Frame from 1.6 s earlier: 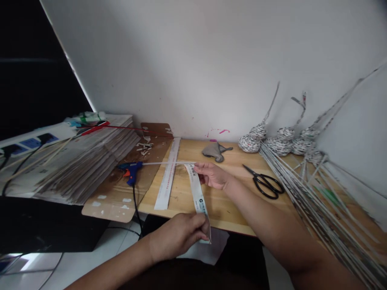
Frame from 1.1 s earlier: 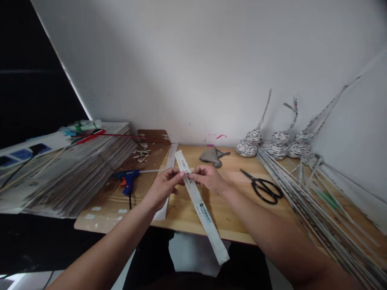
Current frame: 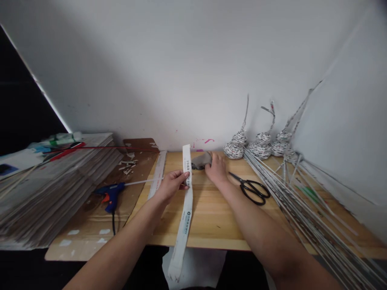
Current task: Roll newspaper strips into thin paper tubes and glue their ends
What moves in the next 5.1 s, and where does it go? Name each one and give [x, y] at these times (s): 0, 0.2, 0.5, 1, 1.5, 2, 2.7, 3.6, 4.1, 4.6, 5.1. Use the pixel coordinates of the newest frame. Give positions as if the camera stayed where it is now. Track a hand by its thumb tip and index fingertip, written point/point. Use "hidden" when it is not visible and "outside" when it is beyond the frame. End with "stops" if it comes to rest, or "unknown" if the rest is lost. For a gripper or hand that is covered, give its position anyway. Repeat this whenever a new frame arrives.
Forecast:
newspaper strip with green picture: [187, 211] [187, 213] [193, 214] [188, 210] [193, 200] [194, 202] [191, 201] [193, 200] [192, 201] [191, 203] [188, 203]
gray cloth: [202, 160] [193, 164] [193, 164] [193, 164] [193, 164] [193, 164] [193, 164] [202, 161] [204, 161] [207, 161] [201, 160]
left hand: [191, 173]/[190, 178] [192, 174]/[193, 178] [192, 176]/[193, 180] [169, 205]/[169, 216] [178, 261]/[182, 263] [172, 238]/[177, 247] [183, 212]/[186, 200] [204, 165]/[204, 165] unknown
right hand: [208, 162]/[209, 153] [194, 164]/[192, 169] [188, 170]/[194, 173] [196, 159]/[199, 166] [198, 157]/[200, 164] [195, 159]/[197, 164] [193, 161]/[195, 166] [198, 162]/[200, 168] [194, 164]/[196, 171] [191, 166]/[194, 173] [195, 165]/[195, 165]

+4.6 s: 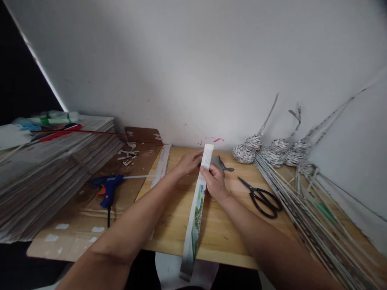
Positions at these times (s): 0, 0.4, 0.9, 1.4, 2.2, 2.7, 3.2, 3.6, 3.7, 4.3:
newspaper strip with green picture: [197, 208] [194, 207] [195, 210] [193, 210] [191, 211] stops
left hand: [205, 159]/[208, 159] [196, 155]/[198, 158] [201, 161]/[203, 162] [206, 167]/[208, 169] [204, 166]/[207, 169] [207, 167]/[207, 170] [207, 167]/[207, 170] [206, 166]/[206, 171] [207, 166]/[206, 170] [209, 169]/[209, 172]
right hand: [201, 167]/[202, 175] [204, 166]/[203, 166] [215, 160]/[216, 155] [210, 160]/[205, 163] [207, 161]/[205, 168] [206, 164]/[204, 170] [206, 163]/[204, 169] [206, 163]/[206, 170] stops

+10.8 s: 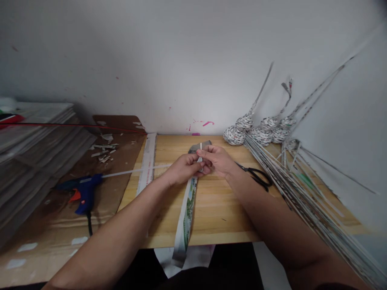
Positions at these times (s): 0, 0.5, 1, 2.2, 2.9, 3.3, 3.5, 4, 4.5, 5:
left hand: [210, 165]/[210, 166] [209, 165]/[209, 166] [209, 176]/[208, 170] [210, 167]/[209, 170] stops

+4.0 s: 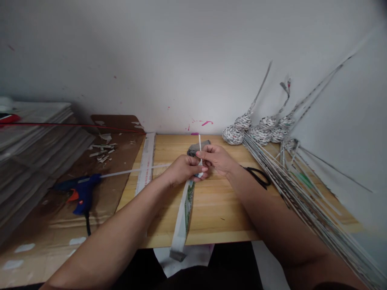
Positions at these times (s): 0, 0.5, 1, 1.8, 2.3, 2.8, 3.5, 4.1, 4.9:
newspaper strip with green picture: [187, 198] [186, 197] [185, 197] [184, 196] [180, 196] stops

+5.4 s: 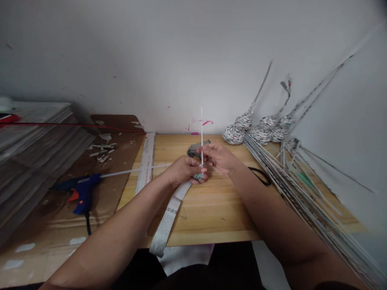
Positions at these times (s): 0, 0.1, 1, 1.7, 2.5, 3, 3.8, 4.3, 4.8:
newspaper strip with green picture: [180, 193] [180, 192] [179, 193] [182, 192] [181, 190] [184, 190] [189, 190] stops
right hand: [200, 148]/[198, 154] [199, 149]/[198, 154] [199, 149]/[199, 154] [204, 142]/[201, 147] [205, 142]/[204, 146] [199, 156]/[195, 160] [200, 153]/[199, 158] [200, 152]/[200, 157] [200, 153]/[204, 158]

